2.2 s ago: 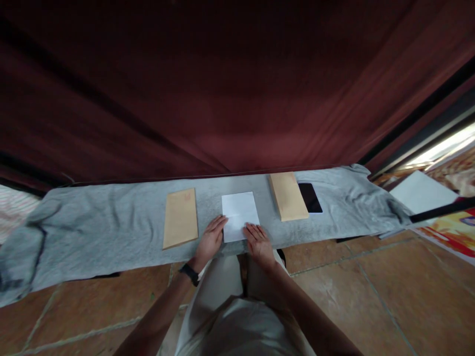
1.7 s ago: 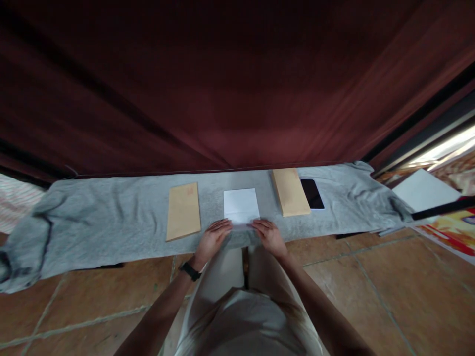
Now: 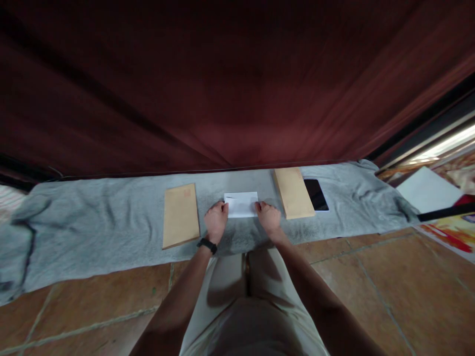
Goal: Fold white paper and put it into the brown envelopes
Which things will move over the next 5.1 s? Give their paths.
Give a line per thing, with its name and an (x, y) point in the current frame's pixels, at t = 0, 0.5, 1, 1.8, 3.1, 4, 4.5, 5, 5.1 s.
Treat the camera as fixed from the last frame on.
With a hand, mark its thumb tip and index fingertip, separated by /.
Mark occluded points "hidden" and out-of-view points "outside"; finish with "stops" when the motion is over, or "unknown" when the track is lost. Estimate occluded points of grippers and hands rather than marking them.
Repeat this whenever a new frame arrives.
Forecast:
left hand: (226, 205)/(224, 208) (226, 200)/(223, 203) (226, 201)/(223, 202) (244, 221)/(238, 208) (237, 221)/(235, 207) (236, 215)/(235, 203) (232, 220)/(237, 211) (231, 219)/(238, 216) (230, 217)/(236, 215)
right hand: (257, 204)/(260, 210) (256, 199)/(260, 204) (252, 202)/(253, 198) (241, 214)/(241, 201) (242, 216)/(241, 204) (242, 215)/(242, 203) (247, 216)/(250, 204) (248, 217)/(245, 206) (249, 214)/(245, 208)

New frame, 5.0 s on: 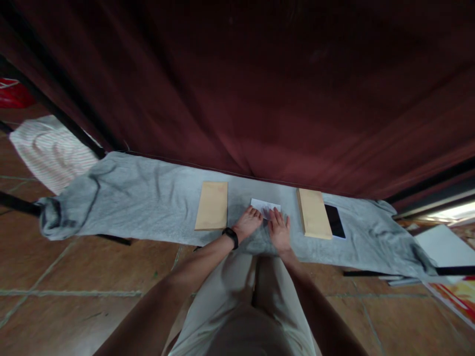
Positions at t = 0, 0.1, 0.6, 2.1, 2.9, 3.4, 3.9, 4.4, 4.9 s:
white paper sheet: (266, 210) (266, 212) (260, 222) (267, 219) (268, 219) (267, 219) (269, 220) (263, 209) (260, 214)
left hand: (257, 220)/(262, 219) (257, 217)/(262, 218) (254, 213)/(253, 214) (262, 209)/(259, 208) (269, 225)/(269, 215) (272, 223)/(272, 211) (260, 246)/(262, 232) (265, 215)/(263, 211) (257, 214)/(255, 209)
right hand: (271, 222)/(270, 212) (274, 219)/(270, 213) (273, 219)/(270, 221) (274, 226)/(271, 225) (276, 229)/(275, 228) (278, 229)/(275, 227) unknown

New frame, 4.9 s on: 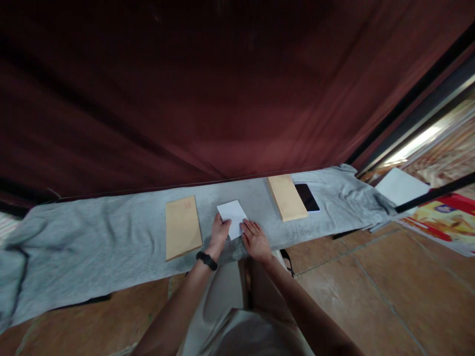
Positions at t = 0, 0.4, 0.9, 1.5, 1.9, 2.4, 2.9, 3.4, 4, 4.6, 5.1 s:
white paper sheet: (234, 219) (233, 216) (233, 219) (234, 220) (235, 220) (234, 224) (244, 222) (241, 217) (247, 225) (241, 226) (247, 223)
left hand: (230, 219)/(228, 214) (244, 218)/(242, 209) (237, 221)/(236, 210) (238, 218)/(239, 208) (225, 211)/(228, 204) (226, 209)/(225, 211) (233, 214)/(231, 214) (217, 216)/(218, 216) (236, 224)/(236, 213) (231, 224)/(232, 214) (240, 214)/(238, 213)
right hand: (243, 236)/(240, 225) (244, 237)/(240, 225) (244, 237)/(240, 225) (242, 245)/(239, 232) (242, 244)/(239, 232) (241, 246)/(241, 228) (250, 232)/(246, 232) (258, 223)/(251, 216) (261, 224)/(251, 219) (251, 224)/(248, 214) (257, 212)/(252, 211)

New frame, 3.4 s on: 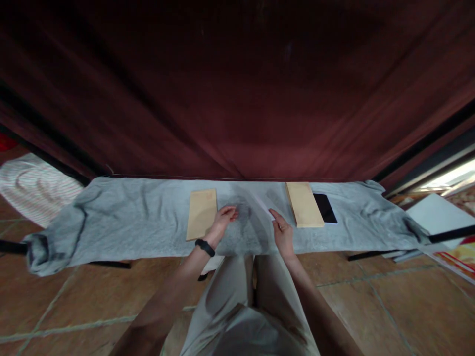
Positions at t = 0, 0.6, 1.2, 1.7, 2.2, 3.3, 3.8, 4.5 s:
white paper sheet: (258, 213) (262, 222) (258, 221) (267, 218) (265, 210) (261, 222) stops
left hand: (236, 208)/(236, 209) (251, 220)/(252, 210) (246, 220)/(248, 211) (257, 211)/(255, 209) (252, 216)/(251, 210) (242, 224)/(243, 218) (252, 227)/(251, 214) (202, 239)/(207, 233)
right hand: (273, 222)/(267, 214) (274, 224)/(265, 218) (265, 223)/(263, 213) (273, 211)/(268, 210) (270, 223)/(273, 211) (255, 228)/(256, 218) (254, 231)/(256, 218) (254, 232)/(256, 219)

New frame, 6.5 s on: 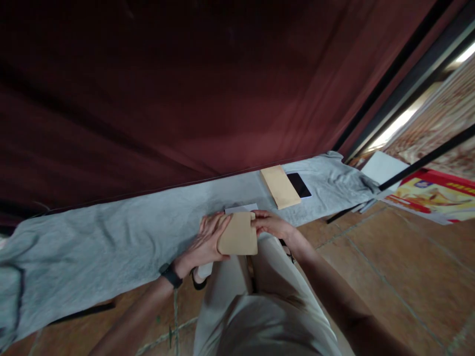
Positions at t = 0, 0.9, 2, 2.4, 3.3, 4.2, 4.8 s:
brown envelope: (229, 233) (226, 233) (254, 290) (225, 258) (183, 228) (186, 230) (184, 232)
left hand: (228, 256)/(230, 217) (225, 248)/(226, 219) (250, 314)/(267, 277) (223, 270)/(237, 244) (185, 242)/(189, 212) (185, 242)/(191, 213) (239, 235)/(227, 224)
right hand: (252, 228)/(246, 222) (259, 222)/(253, 213) unknown

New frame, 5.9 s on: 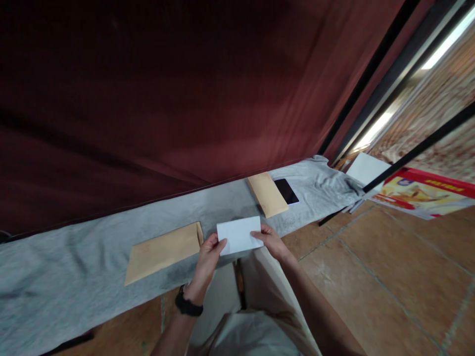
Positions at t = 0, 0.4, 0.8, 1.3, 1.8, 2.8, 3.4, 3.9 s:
white paper sheet: (240, 235) (239, 238) (237, 229) (235, 225) (234, 227) (239, 232) (244, 230) (241, 228)
left hand: (228, 239)/(227, 235) (226, 239)/(224, 235) (223, 241)/(219, 233) (246, 249)/(241, 233) (234, 253)/(231, 236) (226, 232)/(226, 233) (184, 263)/(185, 228) (188, 259)/(185, 222)
right hand: (252, 233)/(250, 230) (251, 239)/(248, 237) (246, 226)/(245, 226) (249, 223)/(249, 211) (242, 238)/(243, 224) (252, 230)/(248, 226) stops

